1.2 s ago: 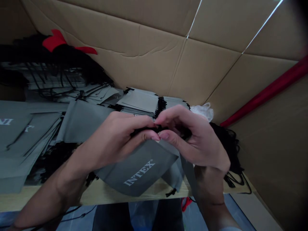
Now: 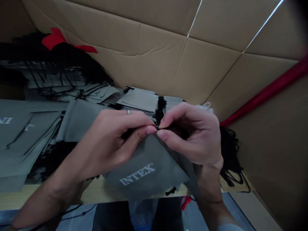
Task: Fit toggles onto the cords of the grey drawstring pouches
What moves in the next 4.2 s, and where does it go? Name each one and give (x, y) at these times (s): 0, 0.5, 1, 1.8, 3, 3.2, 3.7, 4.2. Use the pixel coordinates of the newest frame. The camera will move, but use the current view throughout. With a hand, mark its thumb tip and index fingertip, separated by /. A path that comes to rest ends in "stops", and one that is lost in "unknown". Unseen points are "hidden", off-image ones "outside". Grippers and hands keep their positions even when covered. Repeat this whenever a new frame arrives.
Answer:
grey INTEX drawstring pouch: (142, 170) (132, 163) (138, 171) (146, 185) (137, 167) (134, 164) (132, 166) (135, 165)
grey INTEX drawstring pouch: (185, 168) (178, 172) (187, 173) (177, 163) (185, 176) (186, 172) (184, 171) (186, 172)
left hand: (155, 127)/(154, 134) (159, 122)/(159, 115) (159, 121)/(159, 117) (160, 118)/(163, 116) (166, 128)/(151, 111) (166, 130)/(144, 110) (150, 127)/(156, 127) (151, 127)/(156, 129)
right hand: (151, 138)/(162, 129) (172, 130)/(184, 128) (167, 127)/(188, 122) (168, 120)/(186, 121) (154, 140)/(152, 116) (151, 134)/(147, 121) (156, 130)/(154, 127) (150, 137)/(155, 132)

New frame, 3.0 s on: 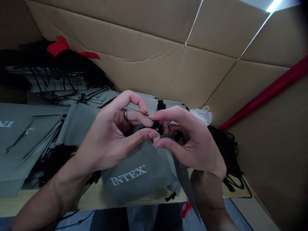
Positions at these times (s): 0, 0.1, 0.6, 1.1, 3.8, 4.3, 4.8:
grey INTEX drawstring pouch: (137, 170) (135, 167) (132, 170) (135, 169) hidden (147, 168) (130, 182)
grey INTEX drawstring pouch: (184, 180) (185, 175) (183, 175) (186, 176) (177, 159) (184, 167) (184, 167)
left hand: (165, 132)/(151, 115) (165, 133)/(144, 114) (150, 131)/(156, 131) (151, 131)/(155, 133) unknown
right hand: (154, 144)/(152, 120) (151, 138)/(148, 125) (156, 134)/(154, 131) (150, 141)/(155, 136) (157, 132)/(158, 133) (158, 131)/(159, 126) (165, 135)/(166, 126)

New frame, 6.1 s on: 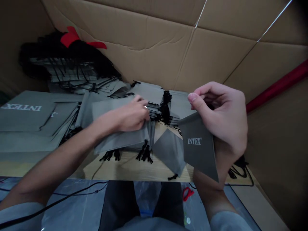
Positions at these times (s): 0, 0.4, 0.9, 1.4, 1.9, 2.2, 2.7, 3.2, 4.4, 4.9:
grey INTEX drawstring pouch: (118, 127) (134, 132) (136, 136) (137, 132) stops
grey INTEX drawstring pouch: (198, 146) (204, 147) (206, 146) (209, 148) (211, 150) (195, 151) (174, 158) (173, 159) stops
left hand: (140, 120)/(137, 126) (152, 137)/(154, 132) (153, 139)/(152, 134) (154, 158)/(160, 135) (151, 155)/(155, 139) (143, 139)/(139, 124) (126, 149)/(121, 122) (124, 146)/(122, 125) (135, 125)/(134, 119) (127, 131)/(117, 125)
right hand: (182, 93)/(190, 102) (192, 95)/(197, 104) (196, 94)/(198, 103) (196, 96)/(200, 105) (198, 98)/(202, 107) (167, 123)/(171, 127) (155, 142)/(158, 137) (153, 146)/(154, 140) (154, 140)/(154, 134) (157, 141)/(157, 135)

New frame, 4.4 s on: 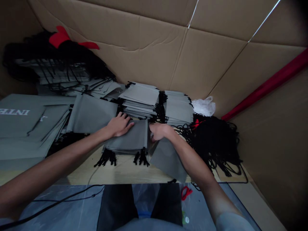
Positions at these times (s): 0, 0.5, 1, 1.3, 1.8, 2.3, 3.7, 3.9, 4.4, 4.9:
grey INTEX drawstring pouch: (168, 159) (168, 159) (166, 158) (170, 155) (209, 167) (215, 167) (185, 150) (182, 147) (176, 138) (172, 140)
grey INTEX drawstring pouch: hidden hidden hidden hidden (173, 154) (166, 148) (136, 132) (137, 120) (132, 114) (125, 100)
left hand: (132, 126)/(130, 120) (122, 133)/(112, 127) (120, 150)/(114, 128) (121, 150)/(115, 132) (171, 145)/(168, 137) (171, 133)/(176, 130) (158, 118)/(165, 104) (157, 115)/(159, 106) (156, 109)/(154, 103) (153, 106)/(154, 100)
right hand: (151, 141)/(151, 135) (153, 142)/(153, 136) (149, 138)/(150, 132) (154, 136)/(156, 131) (186, 131)/(187, 129) (194, 126)/(193, 122) (157, 114)/(160, 111) (151, 113)/(160, 113) (157, 108)/(156, 109) (158, 110)/(155, 105)

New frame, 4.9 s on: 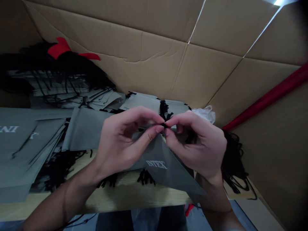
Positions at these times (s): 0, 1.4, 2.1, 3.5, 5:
grey INTEX drawstring pouch: (189, 170) (184, 178) (188, 178) (187, 169) (198, 176)
grey INTEX drawstring pouch: (164, 166) (167, 177) (165, 184) (149, 175) (175, 176)
left hand: (164, 128)/(166, 123) (156, 142)/(161, 141) (174, 141)/(170, 125) (164, 138)/(160, 143) (157, 137)/(165, 140)
right hand: (168, 130)/(167, 127) (167, 135)/(166, 132) (171, 128)/(172, 126) (166, 138)/(167, 130) (170, 137)/(168, 135)

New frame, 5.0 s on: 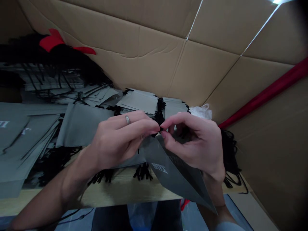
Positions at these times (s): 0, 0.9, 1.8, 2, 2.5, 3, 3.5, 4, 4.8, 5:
grey INTEX drawstring pouch: (190, 170) (187, 177) (189, 167) (189, 168) (184, 171) (183, 172) (193, 183) (188, 185) (194, 186) hidden
grey INTEX drawstring pouch: (168, 170) hidden (150, 154) (152, 161) (147, 166) (144, 172) (151, 162) (153, 162) (165, 172) (175, 181)
right hand: (165, 132)/(162, 130) (159, 129)/(162, 126) (164, 128)/(172, 122) (164, 129)/(171, 122) (157, 133)/(168, 123) (157, 133)/(157, 130) (160, 134)/(160, 134) (161, 131)/(159, 131) (162, 131)/(163, 130) (162, 130)/(164, 129)

